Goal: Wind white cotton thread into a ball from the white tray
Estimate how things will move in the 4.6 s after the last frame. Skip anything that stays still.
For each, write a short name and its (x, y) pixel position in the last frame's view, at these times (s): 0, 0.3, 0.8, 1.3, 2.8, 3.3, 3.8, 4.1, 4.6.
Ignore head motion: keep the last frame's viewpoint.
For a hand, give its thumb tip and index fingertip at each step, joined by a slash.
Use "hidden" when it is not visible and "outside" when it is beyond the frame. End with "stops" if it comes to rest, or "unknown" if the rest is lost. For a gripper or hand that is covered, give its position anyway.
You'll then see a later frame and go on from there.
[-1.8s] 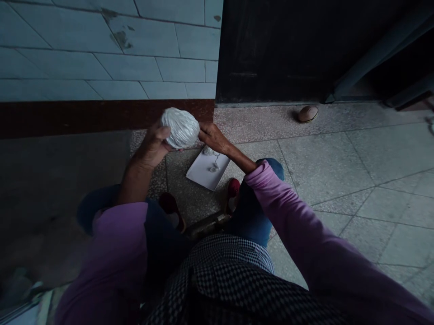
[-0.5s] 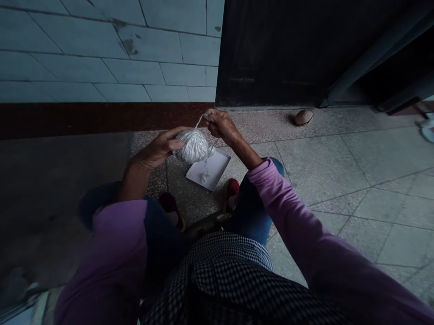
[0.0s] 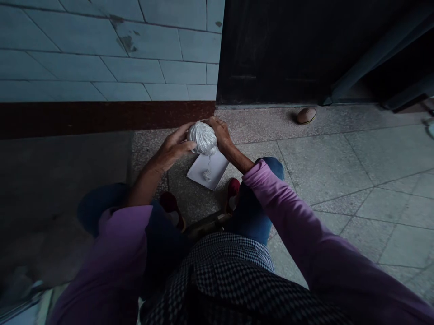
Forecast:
large ball of white cotton thread: (202, 138) (200, 139) (169, 123) (198, 146) hidden hidden (103, 102) (163, 105) hidden
left hand: (200, 146)/(200, 126) (207, 147)/(199, 126) (175, 120)/(168, 115) (196, 141)/(199, 140) unknown

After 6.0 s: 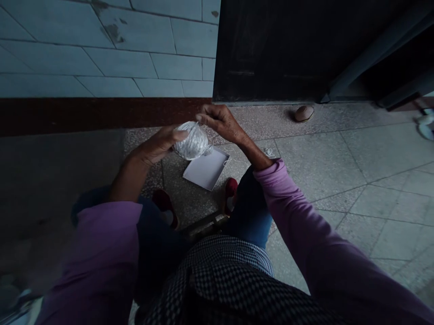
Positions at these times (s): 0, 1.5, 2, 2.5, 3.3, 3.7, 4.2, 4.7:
large ball of white cotton thread: (191, 141) (156, 120) (116, 111) (68, 99) (162, 116) (191, 145) (163, 117) (188, 144)
left hand: (190, 133)/(193, 133) (115, 91)/(166, 102) unknown
right hand: (181, 114)/(206, 123) (181, 104)/(198, 118) (220, 112)/(231, 121) (259, 124)/(259, 128) (167, 147)/(185, 149) (182, 114)/(200, 124) (171, 151)/(187, 152) (180, 111)/(202, 125)

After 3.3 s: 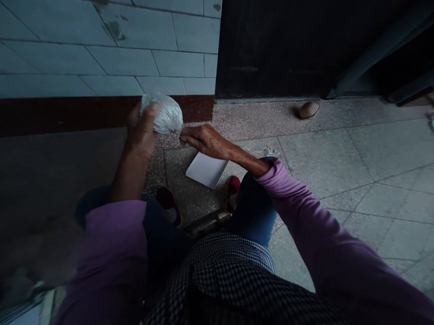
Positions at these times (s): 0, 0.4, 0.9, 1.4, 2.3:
large ball of white cotton thread: (163, 115) (192, 143) (164, 115) (190, 142) (186, 129)
left hand: (159, 101)/(156, 103) (192, 143)/(196, 134) (155, 105)/(161, 106) (189, 138)/(191, 133) (179, 114)/(185, 117)
right hand: (168, 145)/(187, 147) (182, 112)/(202, 122) (173, 150)/(189, 150) (181, 109)/(203, 123) (184, 105)/(196, 124)

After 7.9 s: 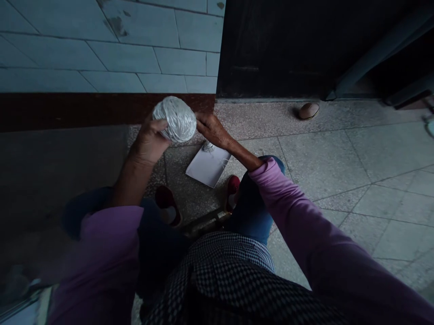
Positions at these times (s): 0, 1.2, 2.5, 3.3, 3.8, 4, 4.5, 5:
large ball of white cotton thread: (175, 120) (168, 114) (162, 111) (183, 135) (166, 115) (176, 127) (183, 136) (162, 111)
left hand: (169, 121)/(169, 109) (156, 115)/(163, 105) (153, 111)/(152, 108) (174, 137)/(185, 123) (167, 113)/(161, 105) (187, 132)/(172, 115) (176, 138)/(188, 122) (145, 109)/(160, 107)
right hand: (177, 116)/(194, 129) (175, 119)/(187, 133) (164, 140)/(185, 148) (187, 108)/(200, 129) (178, 142)/(189, 151) (181, 125)/(196, 139) (184, 103)/(202, 125) (168, 122)/(186, 138)

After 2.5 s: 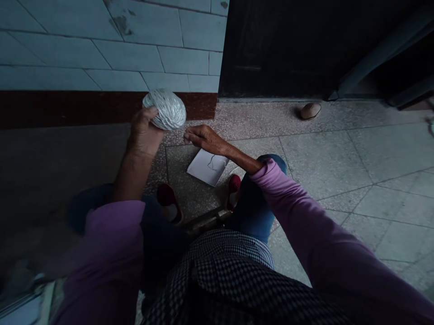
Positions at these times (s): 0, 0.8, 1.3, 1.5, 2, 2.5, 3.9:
large ball of white cotton thread: (165, 109) (185, 133) (169, 113) (178, 125) (185, 134) (165, 109) hidden
left hand: (157, 109)/(155, 106) (177, 134)/(188, 122) (170, 111)/(164, 104) (189, 130)/(174, 113) (179, 135)/(190, 120) (149, 106)/(163, 105) unknown
right hand: (166, 137)/(187, 146) (190, 106)/(202, 127) (180, 140)/(191, 149) (184, 123)/(198, 137) (186, 101)/(204, 123) (171, 120)/(188, 136) (279, 164)/(287, 170)

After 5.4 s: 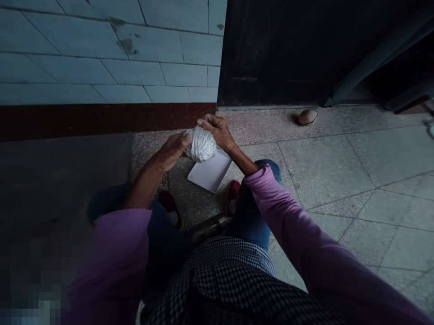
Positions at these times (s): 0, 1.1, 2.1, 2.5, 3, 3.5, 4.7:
large ball of white cotton thread: (201, 144) (176, 126) (198, 145) (191, 146) (176, 127) (182, 130) (166, 126)
left hand: (195, 134)/(198, 140) (159, 108)/(176, 117) (202, 142)/(202, 140) (181, 143)/(198, 135) (162, 118)/(180, 115) (171, 119)/(181, 120) (149, 113)/(165, 115)
right hand: (181, 116)/(206, 128) (189, 138)/(192, 146) (188, 120)/(207, 132) (185, 116)/(210, 127) (183, 120)/(194, 132) (196, 132)/(201, 140) (199, 138)/(199, 139)

